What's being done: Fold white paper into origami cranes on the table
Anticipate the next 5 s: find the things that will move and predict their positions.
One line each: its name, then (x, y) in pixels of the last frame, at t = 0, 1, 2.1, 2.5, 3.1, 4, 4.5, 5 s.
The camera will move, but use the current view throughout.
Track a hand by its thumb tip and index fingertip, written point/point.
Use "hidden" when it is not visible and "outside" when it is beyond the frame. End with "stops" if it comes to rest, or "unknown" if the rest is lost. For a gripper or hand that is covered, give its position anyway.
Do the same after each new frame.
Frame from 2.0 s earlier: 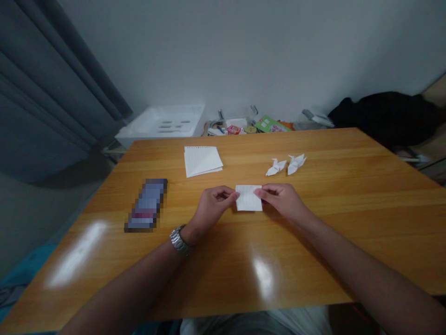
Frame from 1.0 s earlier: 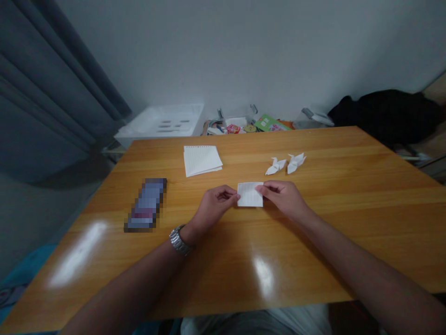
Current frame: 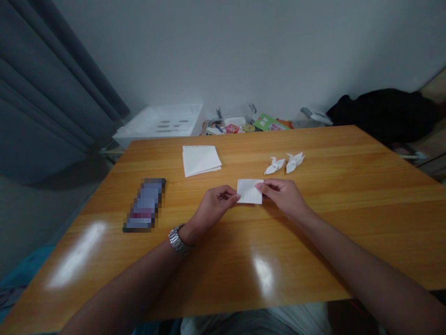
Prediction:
left hand: (241, 196)/(237, 201) (236, 196)/(234, 192) (243, 216)/(243, 201) (243, 219)/(243, 201) (237, 220)/(243, 204) (238, 222)/(242, 206) (238, 219)/(245, 203) (241, 213)/(242, 197)
right hand: (257, 185)/(256, 190) (257, 188)/(255, 186) (249, 204)/(240, 192) (250, 197)/(242, 186) (249, 197)/(242, 186) (249, 197)/(241, 186) (252, 194)/(243, 183) (252, 197)/(246, 188)

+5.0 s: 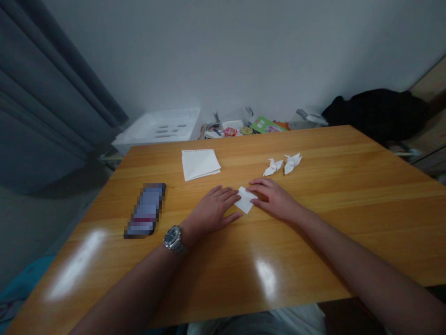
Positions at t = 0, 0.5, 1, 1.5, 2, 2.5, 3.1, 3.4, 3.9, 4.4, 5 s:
small folded white paper: (245, 200) (242, 198) (242, 199) (243, 200) (242, 199) (245, 192) (247, 198) (246, 197) (246, 197) (240, 193) (236, 189)
left hand: (241, 215)/(242, 199) (239, 212)/(239, 196) (236, 207)/(240, 197) (238, 207)/(239, 198) (239, 206)/(239, 190) (239, 207)/(233, 177) (239, 211)/(242, 194) (239, 211)/(242, 195) (240, 211)/(246, 198) (241, 212)/(244, 196) (240, 208)/(239, 193)
right hand: (252, 199)/(245, 190) (252, 203)/(246, 197) (253, 201)/(248, 197) (252, 198)/(249, 199) (251, 196)/(249, 196) (257, 185)/(257, 185) (260, 183)/(257, 175) (256, 191)/(248, 184) (252, 199)/(245, 188) stops

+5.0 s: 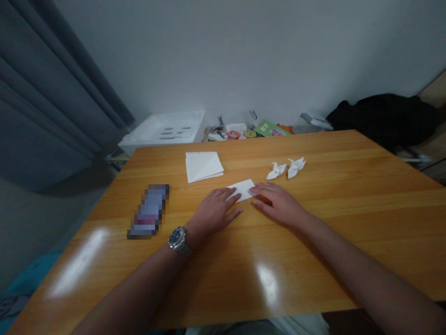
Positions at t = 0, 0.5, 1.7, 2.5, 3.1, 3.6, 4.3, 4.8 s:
left hand: (242, 211)/(241, 196) (242, 217)/(244, 195) (239, 208)/(238, 200) (240, 211)/(241, 204) (246, 222)/(250, 211) (247, 225)/(255, 209) (248, 224)/(253, 208) (247, 225)/(252, 207)
right hand: (255, 202)/(249, 192) (248, 215)/(241, 192) (253, 209)/(247, 203) (258, 200)/(252, 199) (258, 196)/(255, 198) (257, 196)/(258, 196) stops

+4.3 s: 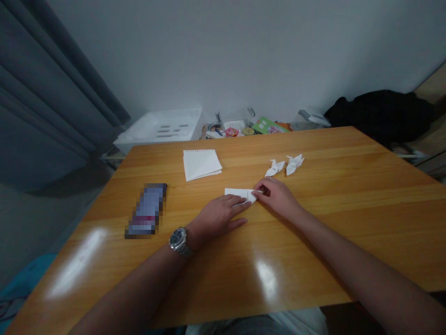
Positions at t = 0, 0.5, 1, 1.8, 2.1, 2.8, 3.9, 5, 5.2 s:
right hand: (255, 192)/(257, 193) (253, 191)/(256, 192) (252, 191)/(256, 192) (251, 191)/(256, 191) (251, 192)/(255, 191) (251, 191)/(255, 192) (255, 199)/(248, 188) (255, 209)/(244, 197) (255, 210)/(245, 197)

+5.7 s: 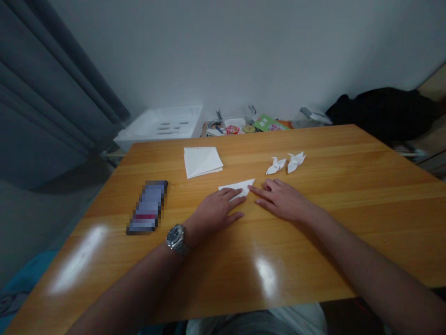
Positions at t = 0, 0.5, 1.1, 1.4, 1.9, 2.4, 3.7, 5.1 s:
right hand: (257, 202)/(249, 188) (257, 201)/(249, 188) (263, 187)/(257, 179) (265, 185)/(258, 177) (255, 203)/(246, 191) (255, 207)/(245, 192) (260, 190)/(253, 178) (261, 189)/(252, 180)

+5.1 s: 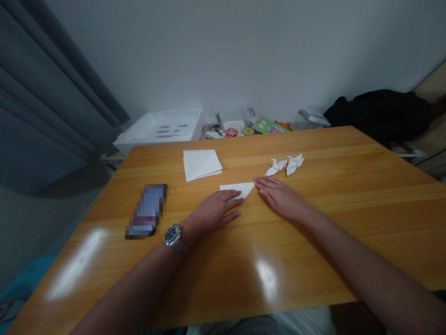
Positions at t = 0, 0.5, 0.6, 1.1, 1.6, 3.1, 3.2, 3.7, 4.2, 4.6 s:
small folded white paper: (237, 192) (237, 191) (237, 191) (235, 189) (236, 192) (243, 192) (247, 192) (254, 197) (257, 207) (257, 205)
left hand: (240, 215)/(245, 202) (242, 213)/(243, 203) (242, 214)/(243, 202) (239, 207)/(239, 195) (237, 205)/(239, 198) (238, 201)/(239, 197) (239, 200)/(240, 194) (240, 202)/(243, 190) (246, 214)/(250, 204) (247, 214)/(248, 203)
right hand: (261, 191)/(252, 182) (262, 190)/(255, 182) (262, 189)/(255, 182) (260, 197)/(254, 195) (258, 199)/(253, 198) (255, 198)/(252, 196) (256, 196)/(254, 194) (260, 188)/(257, 182) (258, 193)/(255, 192) (258, 193)/(253, 188)

